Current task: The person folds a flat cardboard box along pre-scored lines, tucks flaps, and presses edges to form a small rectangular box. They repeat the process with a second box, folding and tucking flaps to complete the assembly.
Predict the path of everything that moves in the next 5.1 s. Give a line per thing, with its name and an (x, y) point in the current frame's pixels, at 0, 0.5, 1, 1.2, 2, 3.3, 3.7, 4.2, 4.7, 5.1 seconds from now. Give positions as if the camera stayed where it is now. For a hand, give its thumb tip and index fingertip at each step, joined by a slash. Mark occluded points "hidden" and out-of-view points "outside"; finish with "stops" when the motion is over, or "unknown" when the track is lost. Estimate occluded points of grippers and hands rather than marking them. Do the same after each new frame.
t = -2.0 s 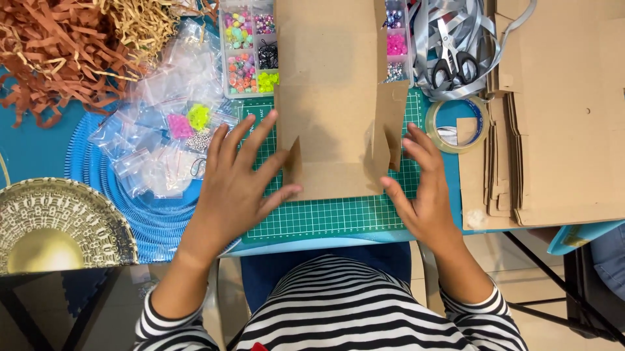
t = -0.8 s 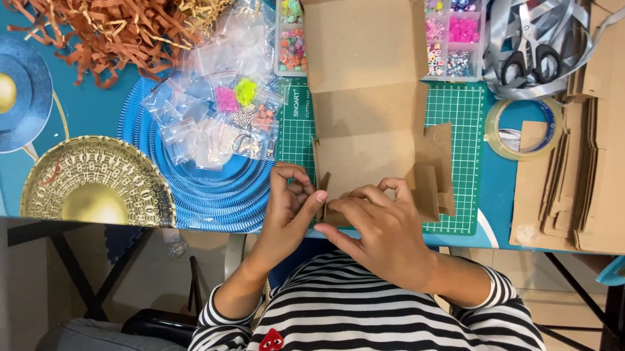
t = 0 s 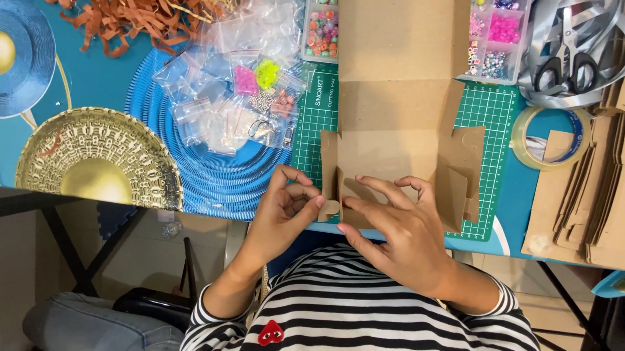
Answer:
left hand: (321, 199)/(308, 189) (317, 204)/(311, 184) (317, 208)/(315, 188) (319, 208)/(316, 190) (322, 212)/(320, 204) (326, 214)/(322, 205) (326, 215)/(322, 207) (327, 211)/(319, 192) (340, 216)/(318, 190) (330, 210)/(325, 205)
right hand: (339, 225)/(346, 206) (339, 227)/(343, 205) (339, 227)/(341, 203) (338, 228)/(341, 205) (356, 216)/(347, 204) (341, 227)/(342, 196) (347, 219)/(342, 197) (363, 216)/(342, 196) (348, 208)/(349, 212) (352, 202)/(346, 205)

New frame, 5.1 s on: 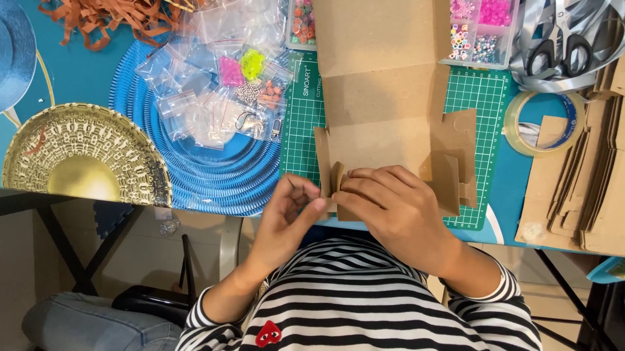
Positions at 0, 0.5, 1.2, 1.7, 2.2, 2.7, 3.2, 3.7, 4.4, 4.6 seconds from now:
left hand: (322, 201)/(317, 196) (327, 215)/(324, 206) (337, 197)/(338, 202) (318, 199)/(352, 200) (422, 234)/(413, 220) (431, 193)/(414, 203) (430, 191)/(414, 203) (433, 189)/(418, 197) (431, 194)/(420, 190) (434, 196)/(420, 191)
right hand: (343, 193)/(337, 196) (334, 222)/(327, 201) (371, 232)/(367, 213) (484, 193)/(487, 180) (430, 198)/(435, 205) (433, 191)/(430, 202) (429, 190)/(429, 202) (423, 193)/(431, 206) (437, 195)/(435, 197) (431, 195)/(431, 200)

